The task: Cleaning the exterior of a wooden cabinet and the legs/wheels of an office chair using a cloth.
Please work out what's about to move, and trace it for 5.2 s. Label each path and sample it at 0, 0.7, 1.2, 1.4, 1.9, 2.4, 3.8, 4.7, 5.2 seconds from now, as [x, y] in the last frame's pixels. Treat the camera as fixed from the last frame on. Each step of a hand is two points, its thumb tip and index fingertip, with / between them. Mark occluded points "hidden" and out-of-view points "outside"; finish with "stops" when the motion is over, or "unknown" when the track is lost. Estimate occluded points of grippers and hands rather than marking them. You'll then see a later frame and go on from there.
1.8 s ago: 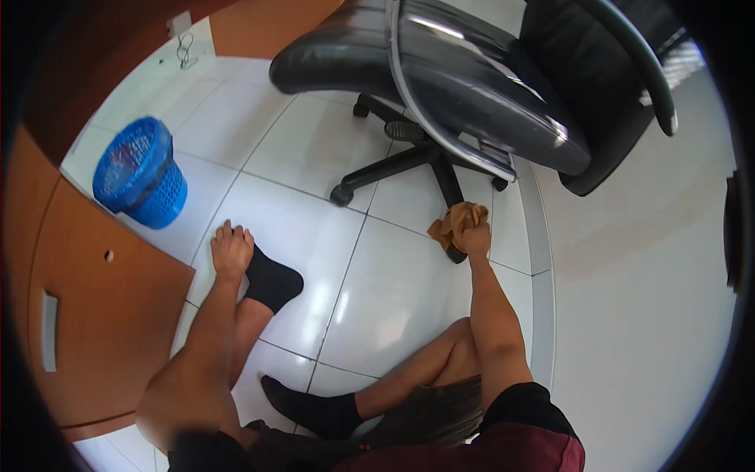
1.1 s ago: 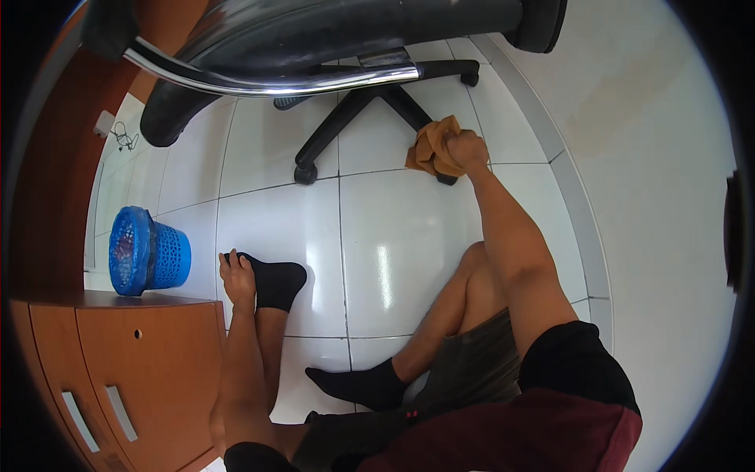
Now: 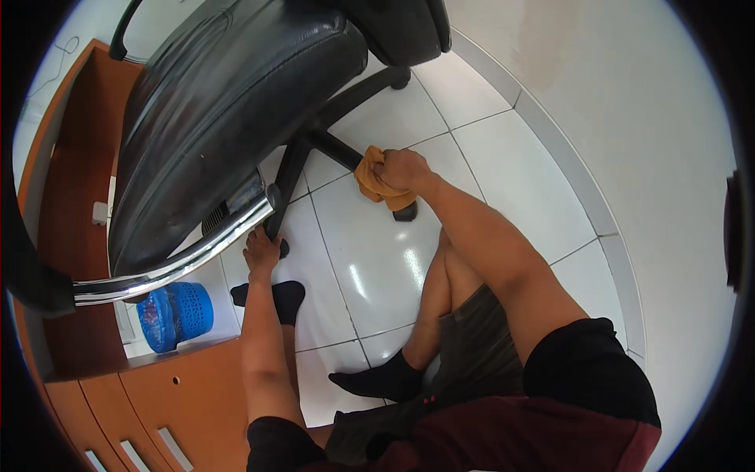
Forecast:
orange cleaning cloth: [377, 179] [341, 159] hidden hidden hidden [304, 170] [294, 163] [355, 152] [359, 163]
left hand: [277, 236]/[257, 223] [286, 281]/[257, 283] [282, 282]/[257, 285] [284, 275]/[259, 277] unknown
right hand: [375, 165]/[386, 160] [341, 145]/[344, 124] [376, 100]/[388, 75] [377, 91]/[388, 69] [364, 94]/[368, 86] [300, 172]/[291, 162] [595, 306]/[604, 302] [596, 312]/[605, 311] [595, 313]/[604, 312]

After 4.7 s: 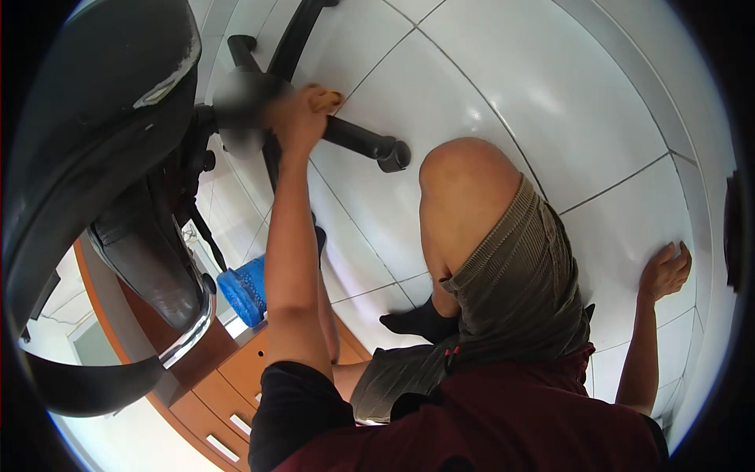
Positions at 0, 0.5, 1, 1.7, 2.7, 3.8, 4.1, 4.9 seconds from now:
orange cleaning cloth: [323, 100] [334, 107] [213, 104] [209, 118] [317, 99] [253, 120] [270, 124] [281, 135]
left hand: [329, 109]/[326, 95] [323, 110]/[321, 94] [227, 107]/[199, 102] [216, 118]/[186, 118] [317, 104]/[307, 102] [269, 130]/[255, 126] [286, 150]/[280, 134] [288, 150]/[283, 132]

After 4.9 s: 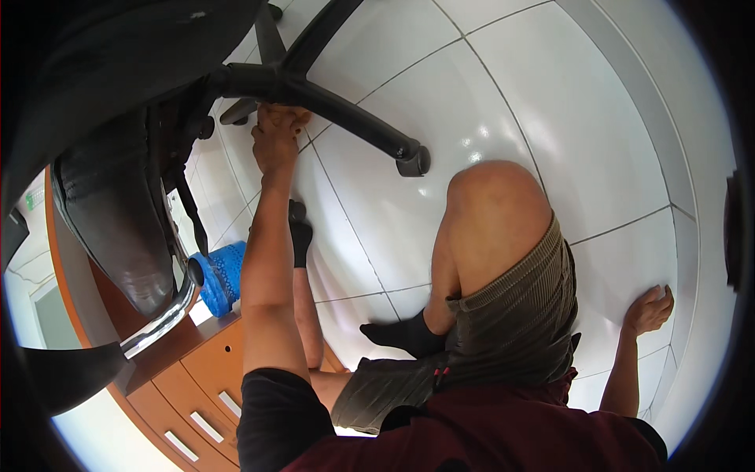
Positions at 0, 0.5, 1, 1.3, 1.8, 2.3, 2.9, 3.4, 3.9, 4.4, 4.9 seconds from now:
orange cleaning cloth: [287, 116] [261, 207] [309, 59] [361, 89] [302, 64] outside outside [320, 48] [373, 144] [278, 125] [276, 194]
left hand: [291, 134]/[290, 113] [265, 215]/[264, 204] [315, 73]/[295, 65] [365, 99]/[336, 91] [310, 80]/[302, 68] outside outside [317, 75]/[316, 59] [362, 162]/[356, 146] [276, 117]/[256, 103] [293, 201]/[267, 185]

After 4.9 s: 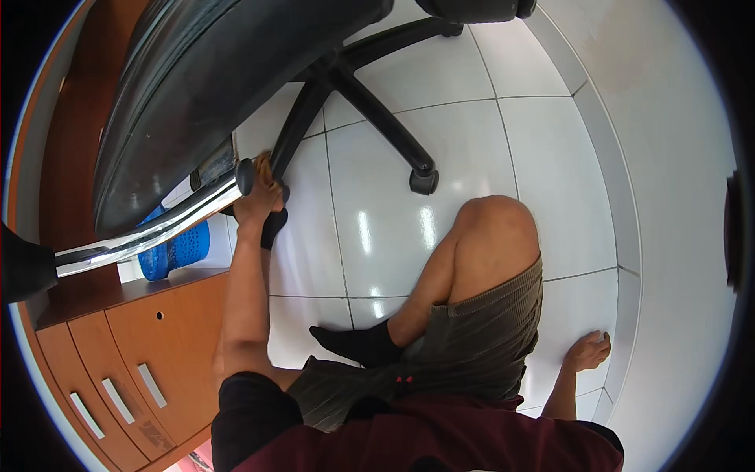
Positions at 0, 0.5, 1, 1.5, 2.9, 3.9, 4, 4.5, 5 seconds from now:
orange cleaning cloth: [262, 171] [321, 110] [333, 71] [371, 60] [225, 241] [181, 203] [171, 199] [208, 227] [202, 279]
black office chair: [218, 83] [218, 83] [218, 83] [218, 83] [256, 62] [246, 40] [230, 55] [223, 60] [203, 54]
left hand: [277, 185]/[256, 158] [302, 100]/[318, 94] [334, 51]/[332, 57] [378, 74]/[360, 62] [173, 218]/[209, 207] [137, 177]/[156, 171] [132, 173]/[148, 169] [157, 201]/[168, 187] [153, 263]/[165, 247]
right hand: [599, 331]/[607, 333] [597, 333]/[605, 335] [599, 335]/[607, 337] [597, 335]/[605, 336] [409, 96]/[426, 87] [377, 123]/[403, 122] [372, 125]/[398, 123] [370, 138]/[397, 144] [349, 177]/[375, 174]

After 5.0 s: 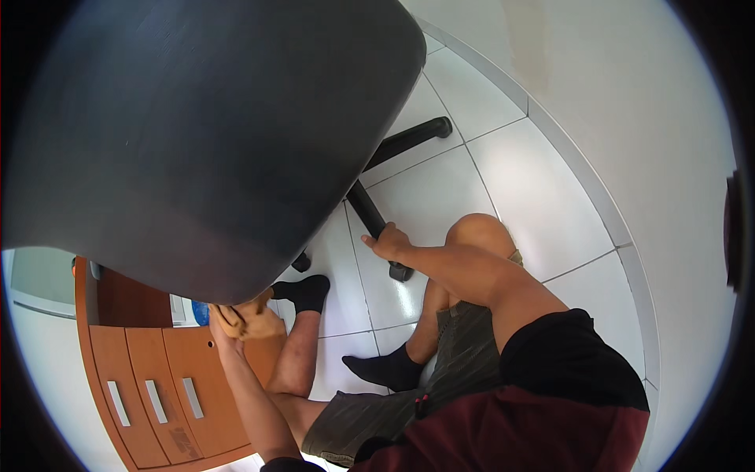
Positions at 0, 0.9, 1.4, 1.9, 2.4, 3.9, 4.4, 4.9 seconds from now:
orange cleaning cloth: [248, 319] [296, 303] [269, 305] [244, 271] [250, 280] [346, 188] [351, 174] [421, 170]
black office chair: [242, 147] [250, 151] [250, 161] [245, 141] [264, 134] [239, 205] stops
left hand: [207, 300]/[218, 291] [245, 294]/[254, 291] [230, 290]/[233, 284] [213, 250]/[217, 244] [223, 251]/[227, 247] [313, 295]/[288, 309] [313, 292]/[290, 306] [313, 290]/[291, 303]
right hand: [364, 234]/[388, 232] [403, 157]/[420, 145] [403, 167]/[425, 158] [400, 170]/[424, 161] [396, 185]/[413, 178] [344, 190]/[336, 175] [361, 189]/[354, 167] [410, 163]/[412, 150]

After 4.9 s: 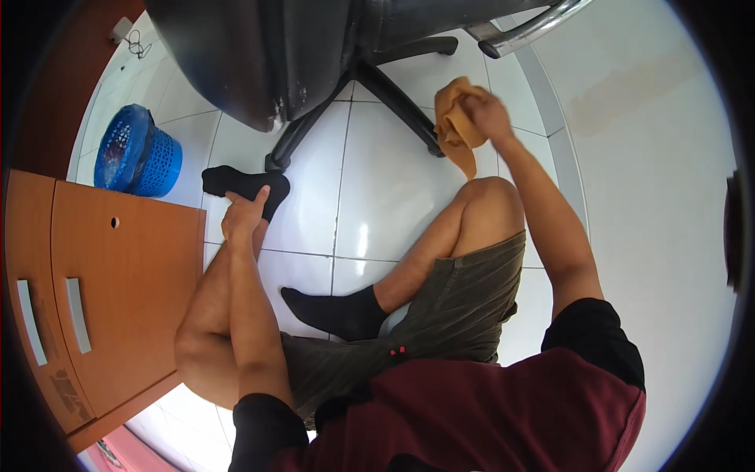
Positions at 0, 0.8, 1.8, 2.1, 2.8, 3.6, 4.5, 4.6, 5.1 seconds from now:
orange cleaning cloth: [458, 122] hidden hidden [272, 161] [287, 167] [310, 176] [327, 56] [330, 29] [322, 39]
left hand: [269, 186]/[226, 194] [272, 189]/[227, 196] [275, 182]/[231, 192] [271, 193]/[226, 200] [275, 187]/[231, 196] [260, 184]/[244, 175] [318, 46]/[317, 41] [326, 15]/[326, 9] outside
right hand: [456, 110]/[457, 101] [373, 64]/[386, 43] [310, 122]/[304, 104] [289, 173]/[274, 160] [333, 96]/[345, 82] [311, 173]/[311, 156] [556, 272]/[559, 264] [554, 276]/[557, 267] [551, 278]/[553, 269]

